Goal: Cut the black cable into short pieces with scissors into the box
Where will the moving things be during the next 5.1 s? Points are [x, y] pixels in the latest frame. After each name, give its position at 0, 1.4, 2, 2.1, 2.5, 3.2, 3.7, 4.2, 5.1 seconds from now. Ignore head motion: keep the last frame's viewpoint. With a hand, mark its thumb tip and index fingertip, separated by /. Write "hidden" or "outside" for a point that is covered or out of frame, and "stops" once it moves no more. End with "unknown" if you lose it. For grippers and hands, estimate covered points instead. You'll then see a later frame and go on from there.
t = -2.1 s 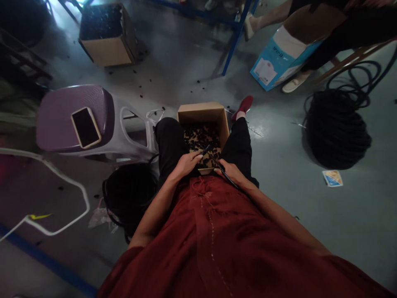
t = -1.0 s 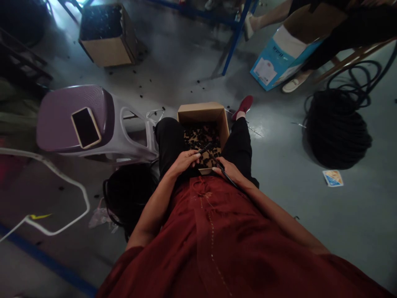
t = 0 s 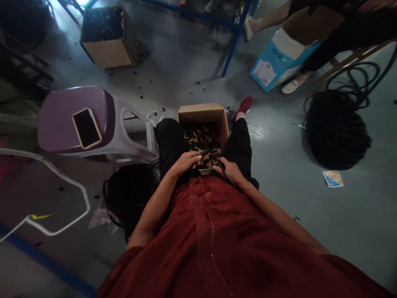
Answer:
black-handled scissors: [219, 165] [229, 143] [227, 154] [227, 155] [225, 164] [223, 165] stops
long black cable: [203, 154] [209, 160] [204, 150] [203, 149] [204, 149] [204, 149] [204, 149] [206, 151] [207, 152]
left hand: [202, 157]/[203, 161] [205, 166]/[210, 161] [201, 156]/[204, 152] [199, 155]/[202, 151] [200, 155]/[202, 151] [200, 155]/[202, 151] [200, 156]/[203, 151] [202, 157]/[206, 155] [203, 158]/[206, 159]
right hand: [214, 167]/[215, 162] [219, 150]/[222, 144] unknown

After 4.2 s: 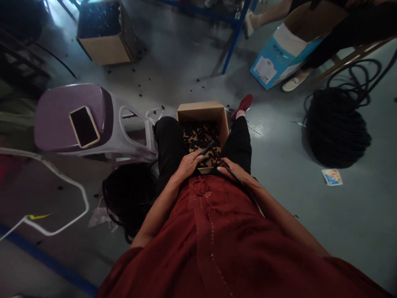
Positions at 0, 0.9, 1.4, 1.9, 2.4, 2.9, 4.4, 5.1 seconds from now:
left hand: [202, 156]/[205, 154] [203, 157]/[206, 158] [203, 156]/[204, 161] [204, 153]/[204, 163] [203, 157]/[204, 155] [203, 158]/[205, 162] [202, 158]/[201, 163] [202, 158]/[201, 163]

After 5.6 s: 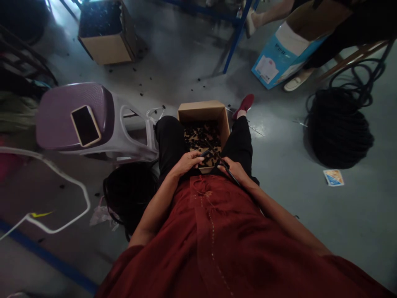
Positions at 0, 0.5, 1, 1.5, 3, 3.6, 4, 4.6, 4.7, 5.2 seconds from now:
black-handled scissors: [223, 163] [221, 147] [227, 144] [225, 148] [217, 161] [212, 160] [210, 159] stops
long black cable: [204, 153] [208, 159] [208, 154] [202, 145] [200, 147] [197, 148] [195, 149] [197, 146] stops
left hand: [204, 159]/[204, 159] [207, 163]/[208, 162] [203, 161]/[207, 155] [198, 151]/[200, 147] [197, 153]/[199, 150] [194, 154]/[197, 150] [194, 154]/[197, 150] [195, 153]/[197, 149] [195, 152]/[198, 149] [198, 152]/[200, 150]
right hand: [219, 167]/[219, 163] [213, 156]/[216, 150] [219, 149]/[221, 143] [220, 154]/[221, 151] [210, 164]/[208, 157] [207, 163]/[205, 158] [205, 164]/[205, 155] [209, 162]/[205, 156] stops

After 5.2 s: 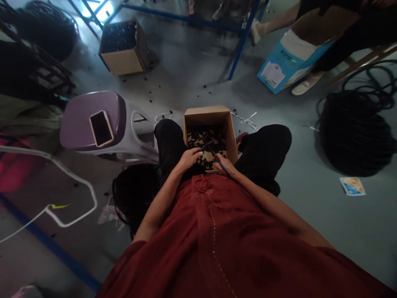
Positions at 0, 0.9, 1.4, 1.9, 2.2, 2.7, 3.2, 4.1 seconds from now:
black-handled scissors: [216, 158] [217, 158] [217, 158] [217, 159] [217, 159] [217, 159] [219, 158] [214, 145]
long black cable: [203, 148] [203, 148] [202, 148] [202, 150] [201, 152] [200, 153] [200, 154] [201, 158]
left hand: [202, 153]/[205, 151] [201, 150]/[203, 156] [200, 152]/[200, 154] [201, 155]/[200, 159] [200, 155]/[200, 159] [202, 158]/[200, 152] [201, 157]/[201, 153] [202, 163]/[203, 158]
right hand: [215, 163]/[212, 158] [215, 164]/[213, 158] [215, 164]/[212, 155] [216, 165]/[213, 159] [217, 165]/[214, 161] [217, 166]/[215, 161] [217, 164]/[216, 159] [208, 155]/[209, 147]

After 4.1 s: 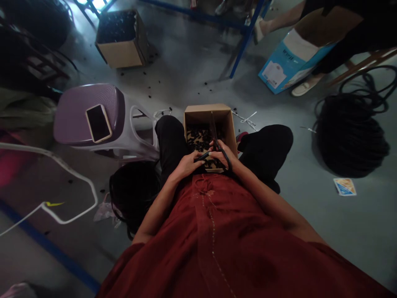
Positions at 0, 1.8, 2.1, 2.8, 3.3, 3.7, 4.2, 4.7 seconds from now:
black-handled scissors: [216, 144] [219, 159] stops
long black cable: [203, 156] [202, 146] [202, 146] [201, 149] [201, 149] [202, 148] [202, 150] [202, 152]
left hand: [203, 162]/[204, 157] [198, 151]/[200, 148] [199, 151]/[202, 152] [201, 155]/[201, 150] [200, 153]/[201, 150] [201, 150]/[204, 156] [201, 154]/[201, 158] [202, 156]/[201, 157]
right hand: [209, 153]/[211, 145] [213, 164]/[212, 156] [213, 163]/[212, 158] [217, 165]/[214, 160] [217, 164]/[214, 159] [216, 165]/[213, 158] [216, 165]/[216, 159] [218, 165]/[218, 162]

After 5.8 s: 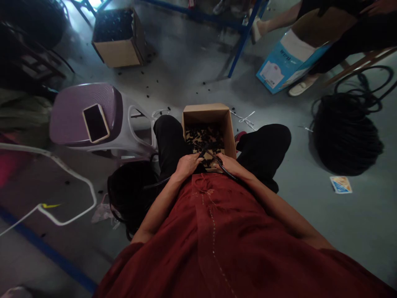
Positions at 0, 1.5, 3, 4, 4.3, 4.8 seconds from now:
black-handled scissors: [217, 159] [217, 160] [223, 146] [225, 149] [225, 149] [220, 159]
long black cable: [202, 154] [201, 153] [212, 160] [210, 149] [200, 141] [194, 141]
left hand: [202, 159]/[202, 158] [202, 158]/[202, 154] [214, 164]/[215, 163] [207, 154]/[208, 150] [199, 147]/[199, 142] [194, 143]/[195, 143]
right hand: [215, 165]/[216, 161] [218, 165]/[216, 161] [219, 158]/[218, 151] unknown

